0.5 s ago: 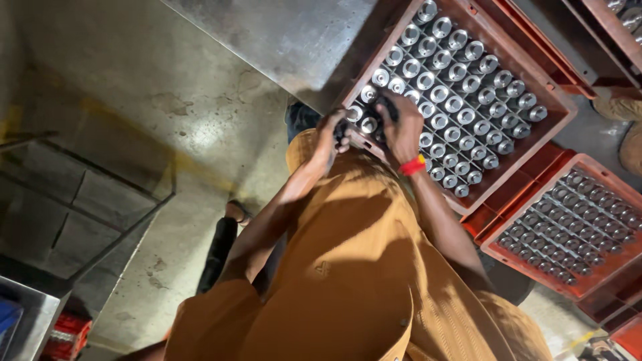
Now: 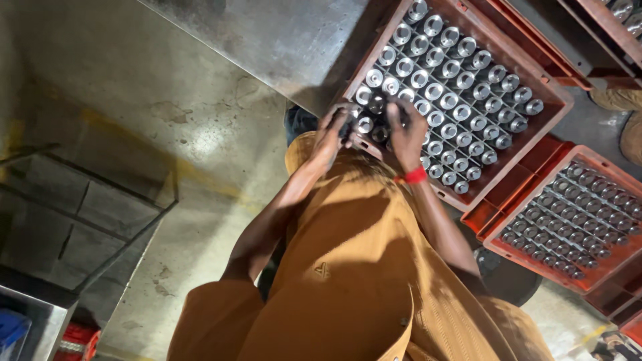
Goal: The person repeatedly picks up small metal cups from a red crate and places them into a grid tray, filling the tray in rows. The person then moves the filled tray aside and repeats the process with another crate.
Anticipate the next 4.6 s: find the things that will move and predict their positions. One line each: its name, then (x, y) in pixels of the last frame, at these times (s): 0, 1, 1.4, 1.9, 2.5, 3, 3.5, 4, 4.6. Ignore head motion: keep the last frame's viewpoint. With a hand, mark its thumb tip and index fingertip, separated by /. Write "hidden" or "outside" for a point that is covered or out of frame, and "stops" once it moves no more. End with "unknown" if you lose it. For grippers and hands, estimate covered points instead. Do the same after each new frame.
left hand: (348, 110)/(357, 108) (360, 119)/(362, 106) (275, 151)/(272, 142) (281, 170)/(278, 152) (340, 26)/(330, 4) (365, 38)/(356, 26) (363, 43)/(350, 22) (360, 44)/(344, 21) (360, 44)/(340, 23)
right hand: (386, 108)/(383, 101) outside (550, 223)/(555, 212) (433, 257)/(426, 242) (395, 288)/(399, 266) (370, 302)/(382, 280) (356, 307)/(373, 285) (351, 313)/(373, 289) (357, 313)/(373, 287)

